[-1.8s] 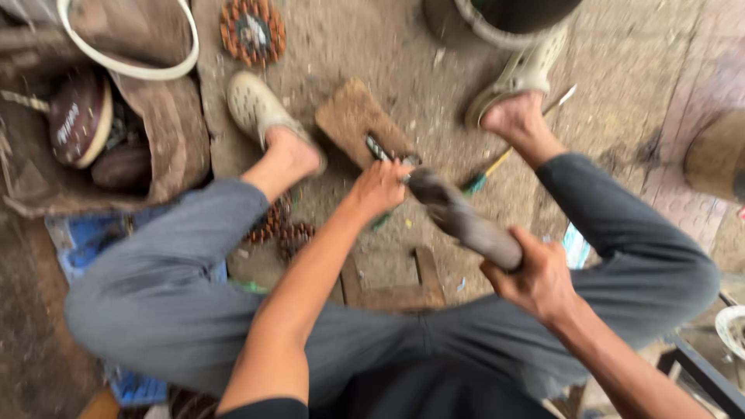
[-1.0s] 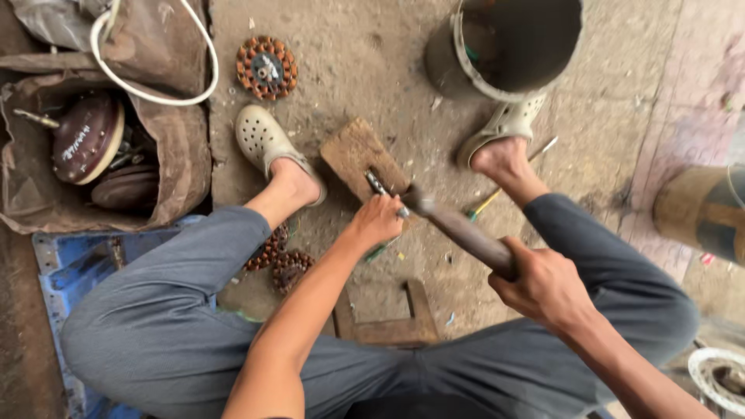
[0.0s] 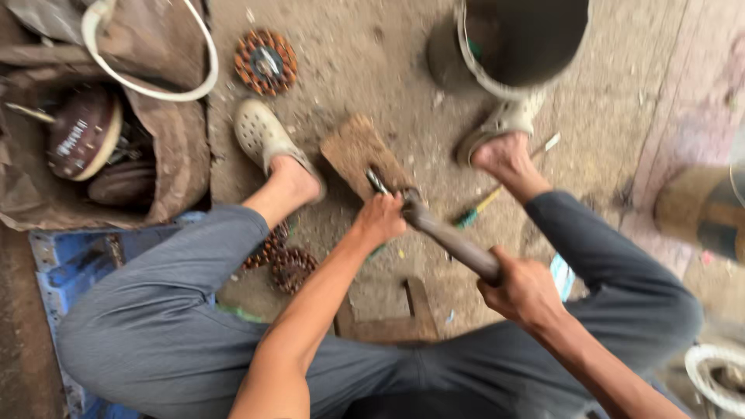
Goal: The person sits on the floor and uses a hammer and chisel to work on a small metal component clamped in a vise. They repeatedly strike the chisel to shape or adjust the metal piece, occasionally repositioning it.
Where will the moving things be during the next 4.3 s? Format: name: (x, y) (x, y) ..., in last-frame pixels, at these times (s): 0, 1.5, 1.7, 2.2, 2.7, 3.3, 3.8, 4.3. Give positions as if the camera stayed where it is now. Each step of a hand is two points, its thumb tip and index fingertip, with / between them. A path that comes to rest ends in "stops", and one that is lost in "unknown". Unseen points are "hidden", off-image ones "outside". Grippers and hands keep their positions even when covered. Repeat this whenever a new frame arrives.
wooden-handled hammer: (454, 242) (452, 215) (446, 220) (436, 239) stops
blue-handled chisel: (398, 209) (394, 201) (393, 201) (401, 204) (482, 205) (425, 224) (423, 224) (413, 222)
left hand: (401, 208)/(401, 204) (387, 206)/(390, 190) (386, 206)/(386, 188) (386, 208)/(386, 192) stops
right hand: (482, 279)/(492, 261) (442, 232)/(457, 232) (434, 233)/(450, 202) (383, 190)/(378, 180) (488, 215)/(495, 206) (436, 236)/(436, 229) (426, 233)/(426, 223) (415, 231)/(412, 219)

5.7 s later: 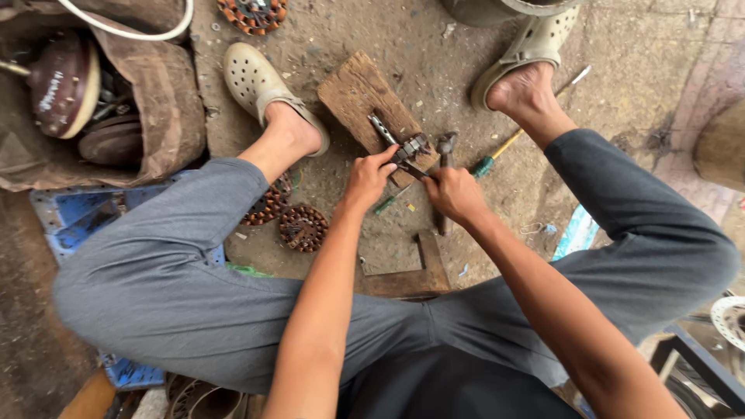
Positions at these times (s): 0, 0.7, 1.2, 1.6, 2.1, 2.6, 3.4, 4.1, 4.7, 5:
wooden-handled hammer: (443, 172) (443, 172) (443, 172) (443, 172) (443, 172) (448, 175) (481, 207) (492, 210) (488, 196) (472, 133)
blue-handled chisel: (417, 173) (437, 154) (409, 149) (411, 155) (413, 163) (404, 179) (407, 158) stops
small metal stator with shaft: (405, 148) (408, 150) (401, 151) (388, 138) (402, 152) (400, 156) (393, 145) (398, 145) stops
left hand: (395, 163)/(395, 142) (391, 165)/(397, 135) (403, 167)/(401, 137) (429, 146)/(420, 144) (413, 157)/(410, 145) (410, 165)/(404, 150) (408, 158)/(403, 134) (408, 161)/(411, 139) (411, 162)/(411, 134) (407, 164)/(400, 133)
right hand: (425, 177)/(429, 178) (444, 161)/(439, 153) (423, 146)/(433, 142) (424, 165)/(412, 138) (431, 136)/(432, 121) (427, 171)/(450, 172) (483, 247)/(502, 224) (495, 249)/(509, 220) (485, 238)/(503, 220) (463, 167)/(484, 164)

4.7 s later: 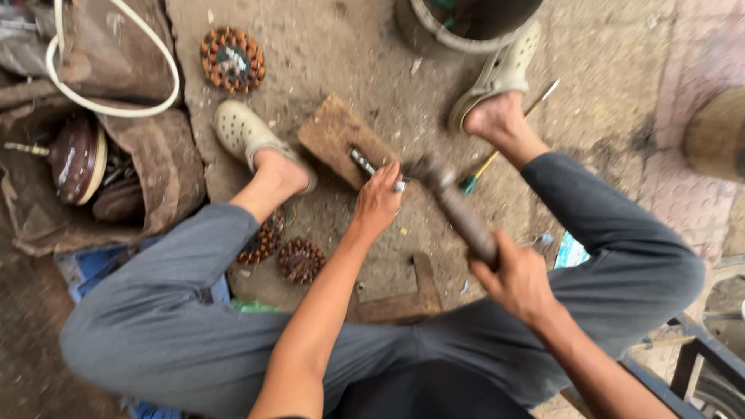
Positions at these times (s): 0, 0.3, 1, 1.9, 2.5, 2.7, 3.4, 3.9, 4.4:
wooden-handled hammer: (463, 216) (449, 156) (424, 182) stops
blue-handled chisel: (398, 184) (394, 185) (390, 176) (434, 211) (430, 192) (441, 204) (403, 211) (400, 206) (387, 194)
left hand: (397, 188)/(394, 163) (393, 191)/(384, 163) (381, 186)/(377, 172) (378, 185)/(375, 171) (367, 197)/(361, 173) (373, 197)/(365, 171) (373, 191)/(371, 176) (372, 189)/(374, 176) (380, 188)/(375, 173)
right hand: (468, 257)/(484, 238) (447, 189)/(467, 183) (378, 168)/(373, 159) (446, 225)/(446, 204) (441, 204)/(436, 192) (446, 211)/(444, 197) (411, 231)/(413, 226) (408, 225)/(405, 219) (404, 205)/(398, 201)

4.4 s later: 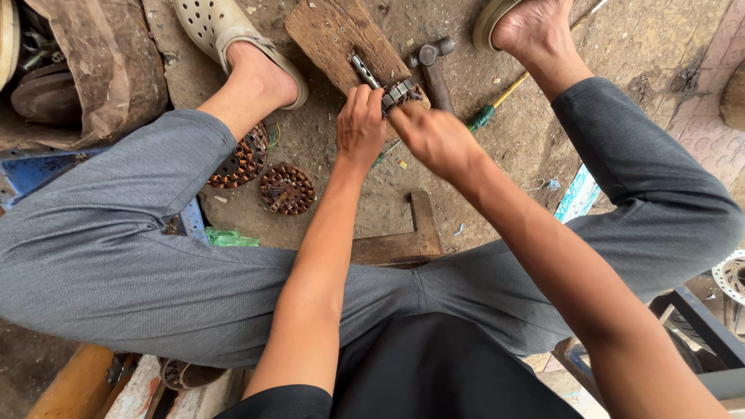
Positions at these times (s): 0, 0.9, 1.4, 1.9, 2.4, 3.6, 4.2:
wooden-handled hammer: (438, 88) (438, 88) (445, 85) (443, 82) (448, 174) (448, 166) (451, 156)
blue-handled chisel: (393, 113) (386, 120) (383, 123) (375, 132) (388, 116) (397, 111) (403, 110)
small metal stator with shaft: (396, 94) (371, 75) (392, 96) (389, 99) (391, 90) stops
left hand: (383, 107)/(380, 87) (395, 110)/(382, 106) (390, 118)/(392, 95) (388, 124)/(390, 100) (397, 128)/(398, 86) (394, 118)/(404, 85) (401, 114)/(412, 84)
right hand: (413, 129)/(406, 123) (381, 120)/(385, 104) (439, 84)/(442, 64) (432, 112)/(450, 115) (460, 222)/(468, 220) (465, 212)/(474, 210) (474, 203)/(489, 198)

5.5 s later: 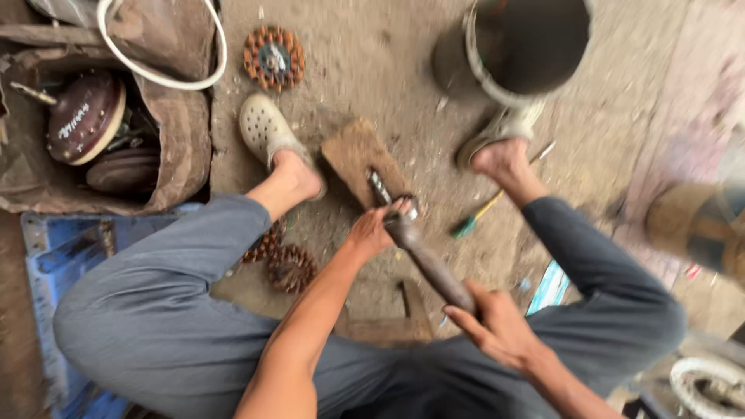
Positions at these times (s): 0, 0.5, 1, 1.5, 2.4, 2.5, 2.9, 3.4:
wooden-handled hammer: (440, 275) (479, 278) (462, 271) (448, 254) (443, 271) (443, 262) (456, 213) (439, 237)
blue-handled chisel: (396, 215) (405, 202) (392, 207) (395, 224) (390, 218) (386, 217) (383, 209) (380, 212)
left hand: (393, 224)/(404, 204) (410, 205)/(400, 207) (404, 209)/(397, 205) (400, 222)/(394, 210) (396, 223)/(399, 206) (396, 221)/(399, 204) (392, 217)/(389, 195) (377, 223)/(376, 202)
right hand: (453, 309)/(463, 304) (475, 305)/(475, 313) (469, 304)/(474, 296) (457, 290)/(466, 273) (457, 299)/(467, 278) (457, 289)/(471, 275) (456, 242)/(472, 241) (413, 228)/(419, 191)

